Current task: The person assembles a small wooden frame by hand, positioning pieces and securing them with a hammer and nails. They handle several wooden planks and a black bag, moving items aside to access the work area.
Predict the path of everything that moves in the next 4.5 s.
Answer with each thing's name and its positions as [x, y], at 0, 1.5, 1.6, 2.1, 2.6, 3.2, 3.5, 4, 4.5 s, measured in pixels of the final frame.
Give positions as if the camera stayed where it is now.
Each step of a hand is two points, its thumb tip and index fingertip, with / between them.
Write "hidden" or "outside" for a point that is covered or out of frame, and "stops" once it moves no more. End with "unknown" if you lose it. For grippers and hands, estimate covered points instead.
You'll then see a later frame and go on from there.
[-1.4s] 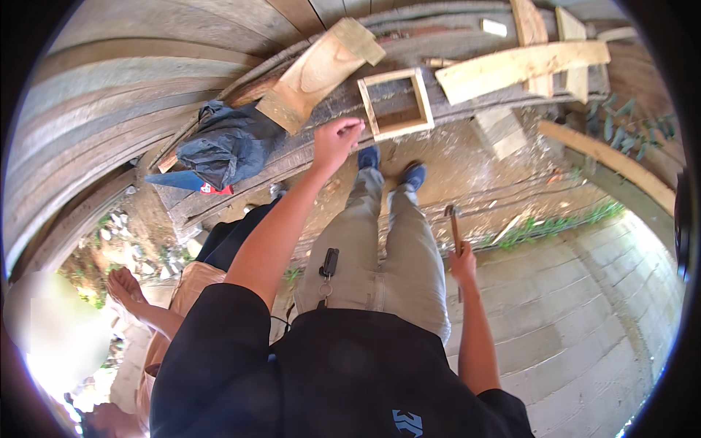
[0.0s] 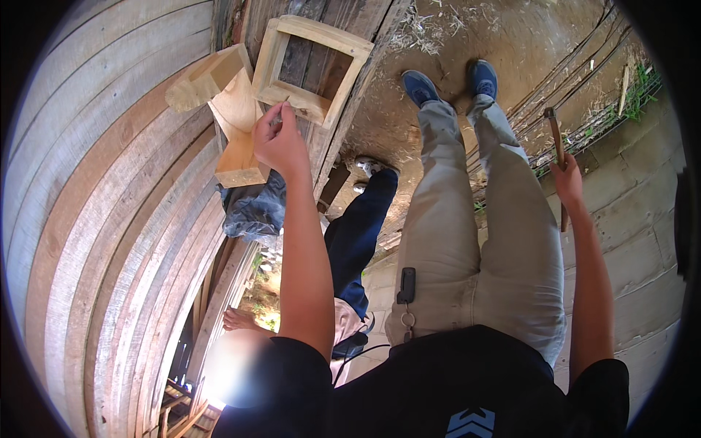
hammer with wooden handle: [560, 151] [552, 153] [551, 153] [551, 153] [548, 154] [556, 155] [565, 147] [552, 130] [548, 128]
left hand: [287, 107]/[285, 109] [288, 100]/[281, 107] [288, 100]/[281, 107] [285, 100]/[282, 107] [285, 101]/[280, 105] [277, 113]/[275, 116] [292, 137]/[289, 135] [324, 165]/[328, 159] [323, 183]/[321, 176]
right hand: [554, 162]/[561, 157] [546, 163]/[552, 159] [546, 163]/[552, 159] [545, 163]/[551, 159] [542, 163]/[549, 158] [548, 165]/[558, 159] [556, 161]/[565, 153] [547, 150]/[557, 143] [545, 146]/[553, 134]

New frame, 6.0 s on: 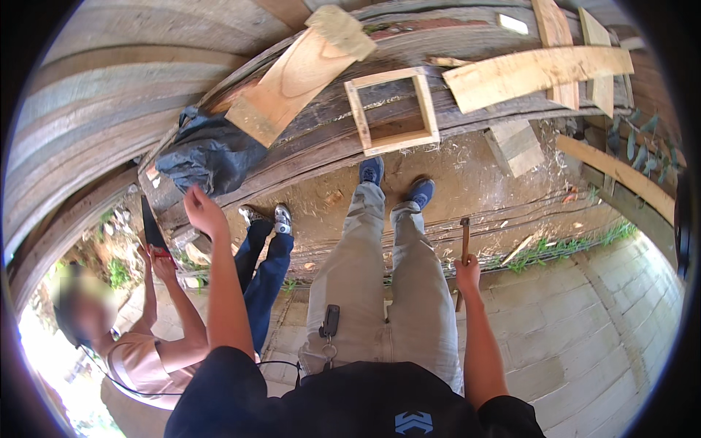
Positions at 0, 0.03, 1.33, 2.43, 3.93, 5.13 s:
hammer with wooden handle: [464, 250] [464, 252] [531, 176] [519, 206] [528, 174] [498, 216]
small wooden stool with grey-striped plank top: [516, 147] [516, 147] [516, 147] [517, 173] [497, 175] [507, 167]
left hand: [200, 189]/[202, 189] [206, 196]/[209, 195] [440, 215]/[436, 211] [440, 224]/[436, 222] [382, 217]/[380, 215] [406, 259]/[402, 250]
right hand: [456, 261]/[464, 258] [456, 262]/[463, 260] [521, 167]/[521, 179] [514, 199]/[513, 204] [519, 179]/[524, 181] [496, 236]/[502, 232]

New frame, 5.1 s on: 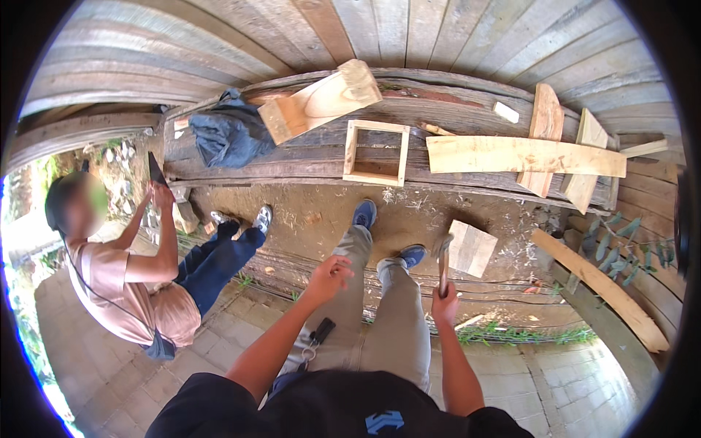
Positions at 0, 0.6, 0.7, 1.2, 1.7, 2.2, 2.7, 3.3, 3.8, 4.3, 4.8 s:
hammer with wooden handle: [444, 272] [492, 258] [488, 262] [487, 231] [492, 140] [487, 145] [477, 144] [483, 137] [467, 103] stops
hand saw with red handle: [156, 172] [156, 172] [156, 172] [156, 172] [156, 172] [156, 172] [156, 172] [156, 172] [156, 172] [156, 172] [264, 138]
left hand: [347, 273]/[347, 266] [289, 241]/[290, 232] [277, 233]/[279, 225] [297, 224]/[300, 214] [349, 256]/[347, 246] [349, 277]/[344, 266] [356, 284]/[350, 273] [351, 301]/[348, 291] [354, 301]/[350, 292] [301, 273]/[298, 264] [251, 284]/[252, 277]
right hand: [436, 288]/[443, 287] [477, 264]/[481, 266] [475, 271]/[478, 272] [480, 255]/[487, 254] [492, 156]/[500, 153] [490, 161]/[498, 157] [475, 161]/[484, 156] [493, 153]/[495, 138] [485, 119]/[482, 101] [317, 198]/[313, 199] [242, 203]/[242, 195]

